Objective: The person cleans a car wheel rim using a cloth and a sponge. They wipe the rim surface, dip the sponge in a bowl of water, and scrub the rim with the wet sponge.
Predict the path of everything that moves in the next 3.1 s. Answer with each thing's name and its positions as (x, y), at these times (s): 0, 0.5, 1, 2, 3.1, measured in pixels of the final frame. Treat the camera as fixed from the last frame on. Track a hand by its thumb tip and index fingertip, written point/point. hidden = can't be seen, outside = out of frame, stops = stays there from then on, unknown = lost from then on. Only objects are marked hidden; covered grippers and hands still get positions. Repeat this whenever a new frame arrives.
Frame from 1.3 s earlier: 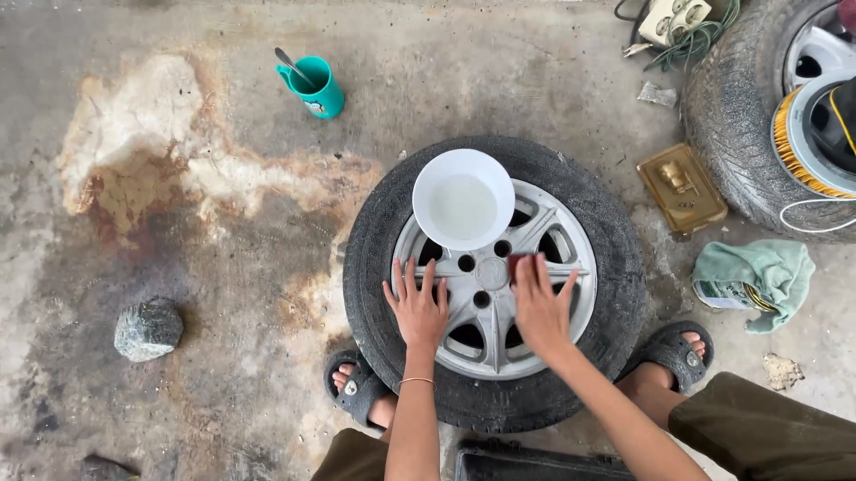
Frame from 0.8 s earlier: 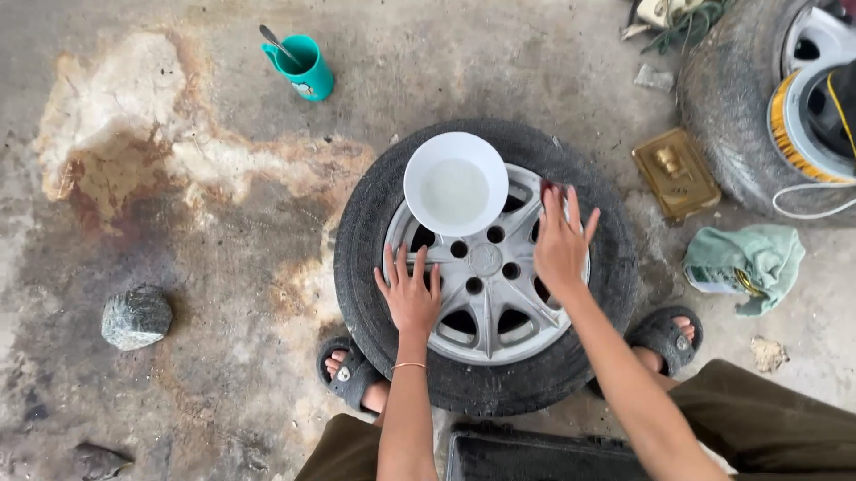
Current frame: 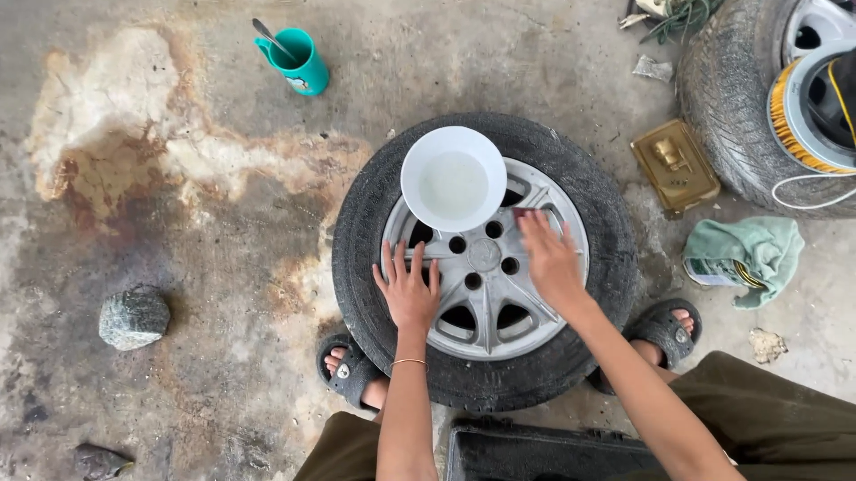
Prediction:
dark red scouring sponge: (527, 219) (508, 258) (500, 266) (497, 258) (534, 215)
right hand: (520, 249)/(517, 226) (501, 291)/(497, 266) (500, 298)/(492, 275) (494, 289)/(491, 262) (508, 235)/(525, 211)

